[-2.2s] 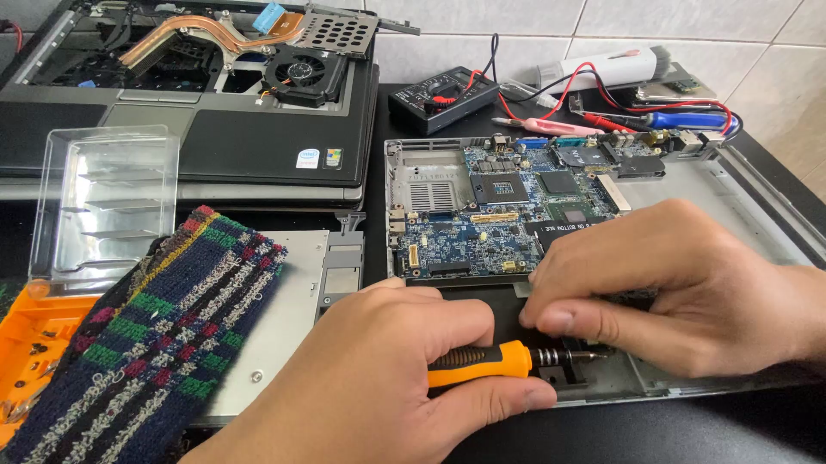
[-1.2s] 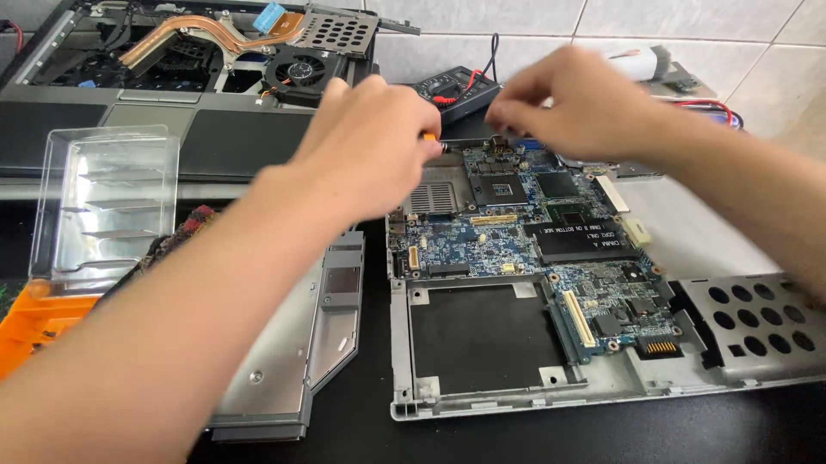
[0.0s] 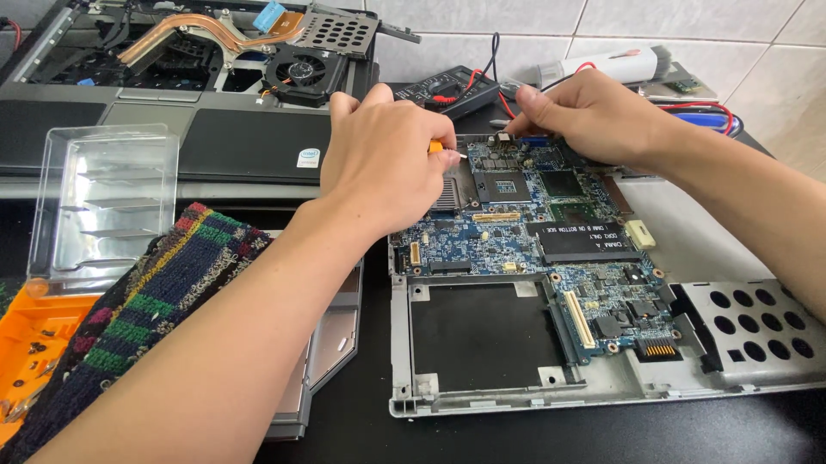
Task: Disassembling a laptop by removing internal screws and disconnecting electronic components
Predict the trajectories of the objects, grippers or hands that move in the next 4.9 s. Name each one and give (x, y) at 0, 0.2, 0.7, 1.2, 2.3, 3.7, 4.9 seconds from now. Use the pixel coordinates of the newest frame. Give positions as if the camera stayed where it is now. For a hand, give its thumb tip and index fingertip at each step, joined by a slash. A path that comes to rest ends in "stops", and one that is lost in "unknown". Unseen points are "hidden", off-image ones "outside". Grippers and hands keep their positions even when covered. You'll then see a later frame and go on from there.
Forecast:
right hand: (517, 92)/(511, 142) (505, 145)/(528, 163) (507, 169)/(494, 151) (516, 136)/(498, 135) (512, 113)/(513, 140) (522, 138)/(554, 155) (510, 147)/(530, 146)

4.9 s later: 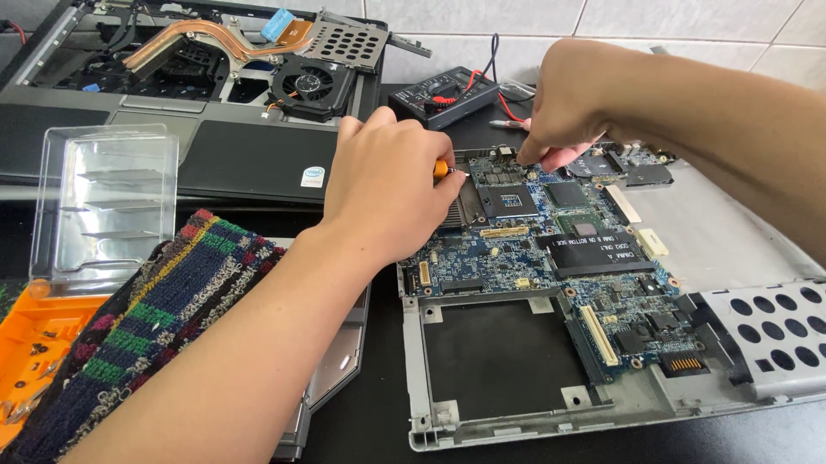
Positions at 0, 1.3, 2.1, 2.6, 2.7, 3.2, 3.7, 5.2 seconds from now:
orange and black screwdriver: (440, 168) (441, 169) (440, 169) (440, 171) (440, 170) (371, 160) (382, 160) hidden
left hand: (461, 170)/(443, 181) (458, 170)/(443, 180) (459, 172)/(444, 178) (457, 173)/(444, 180) (460, 170)/(442, 182) (511, 167)/(501, 173) (506, 175)/(533, 164) (506, 157)/(537, 159)
right hand: (519, 162)/(539, 160) (528, 150)/(539, 164) (528, 160)/(532, 158) (528, 156)/(540, 166) (518, 163)/(545, 174) (572, 133)/(575, 152) (569, 135)/(582, 158) (587, 141)/(581, 154)

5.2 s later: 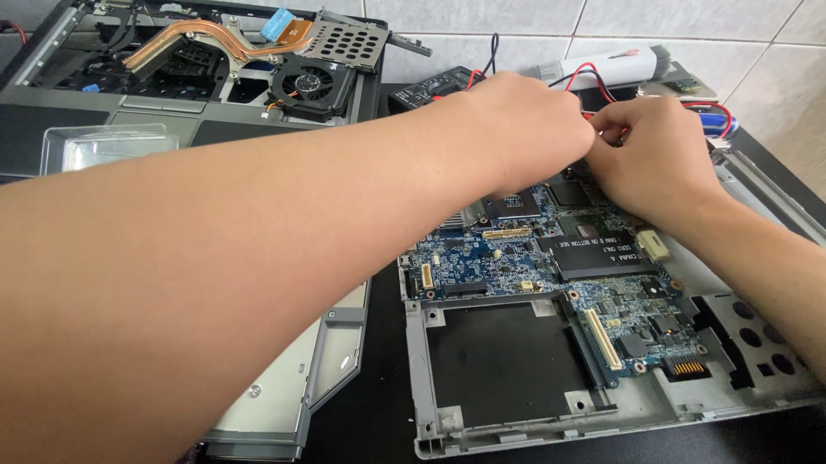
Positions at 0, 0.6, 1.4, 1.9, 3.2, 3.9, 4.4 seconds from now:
left hand: (507, 155)/(538, 158) (520, 142)/(527, 158) (550, 177)/(557, 185) (544, 208)/(563, 181) (472, 186)/(461, 213) stops
right hand: (588, 140)/(582, 153) (580, 131)/(595, 172) (591, 139)/(584, 163) (592, 143)/(584, 160) (547, 157)/(563, 174) (517, 158)/(570, 168) (549, 158)/(557, 164)

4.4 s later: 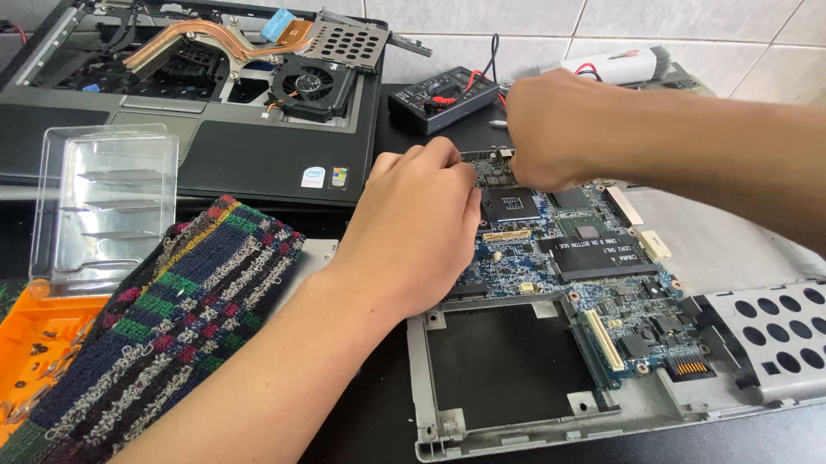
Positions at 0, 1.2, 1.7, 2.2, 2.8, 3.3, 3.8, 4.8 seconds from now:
right hand: (549, 158)/(558, 164) (518, 161)/(560, 180) (518, 165)/(553, 174) (520, 167)/(536, 178) (530, 173)/(526, 178) (524, 169)/(532, 182) (532, 166)/(532, 182) (585, 173)/(568, 169)

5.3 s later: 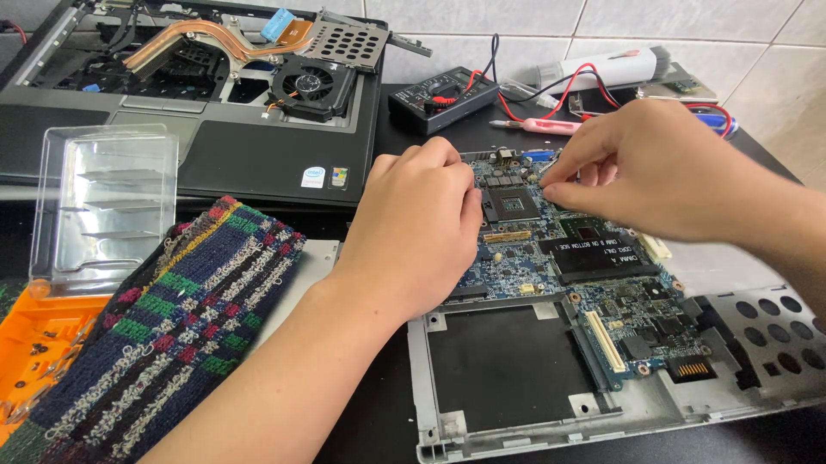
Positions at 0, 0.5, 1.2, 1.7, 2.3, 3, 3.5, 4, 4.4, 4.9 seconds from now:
small thin metal piece: (547, 169) (547, 165) (546, 169) (558, 98) (620, 54) hidden hidden hidden hidden hidden
right hand: (553, 192)/(549, 201) (568, 167)/(550, 170) (553, 167)/(551, 173) (574, 105)/(542, 90) (629, 66)/(623, 44) (652, 28)/(639, 26) (640, 118)/(616, 103) (615, 132)/(602, 129) (642, 89)/(636, 90) (632, 163)/(654, 175)

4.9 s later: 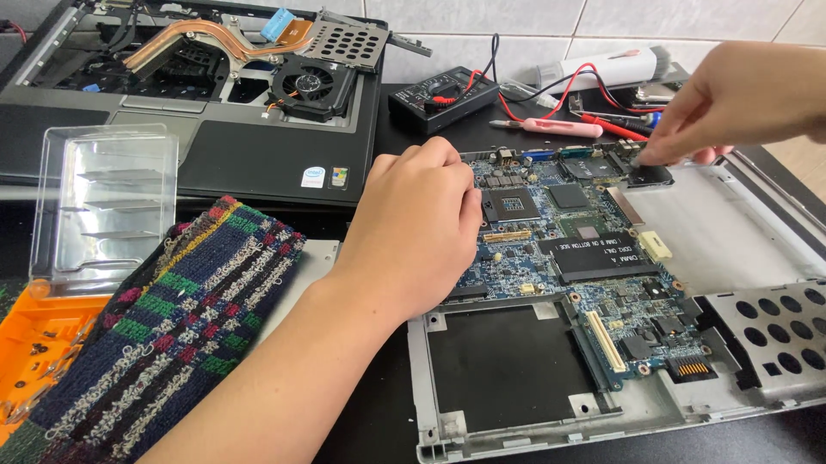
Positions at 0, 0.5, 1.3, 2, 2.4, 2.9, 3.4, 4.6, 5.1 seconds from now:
orange and black screwdriver: hidden hidden hidden (464, 172) (445, 167) (446, 177) stops
grey laptop bottom chassis: (627, 313) (627, 313) (627, 313) (620, 318) (618, 316) (609, 322) stops
left hand: (471, 190)/(462, 222) (473, 188)/(464, 220) (468, 185)/(462, 220) (460, 182)/(456, 213) (456, 173)/(436, 148) (454, 185)/(443, 160) (454, 188)/(440, 191) (448, 178)/(440, 186) (442, 184)/(441, 188)
right hand: (635, 160)/(657, 172) (626, 163)/(670, 158) (630, 155)/(637, 153) (647, 159)/(641, 181) (658, 153)/(639, 161) (648, 169)/(642, 182) (633, 165)/(639, 182) (630, 169)/(638, 184) (628, 152)/(630, 143)

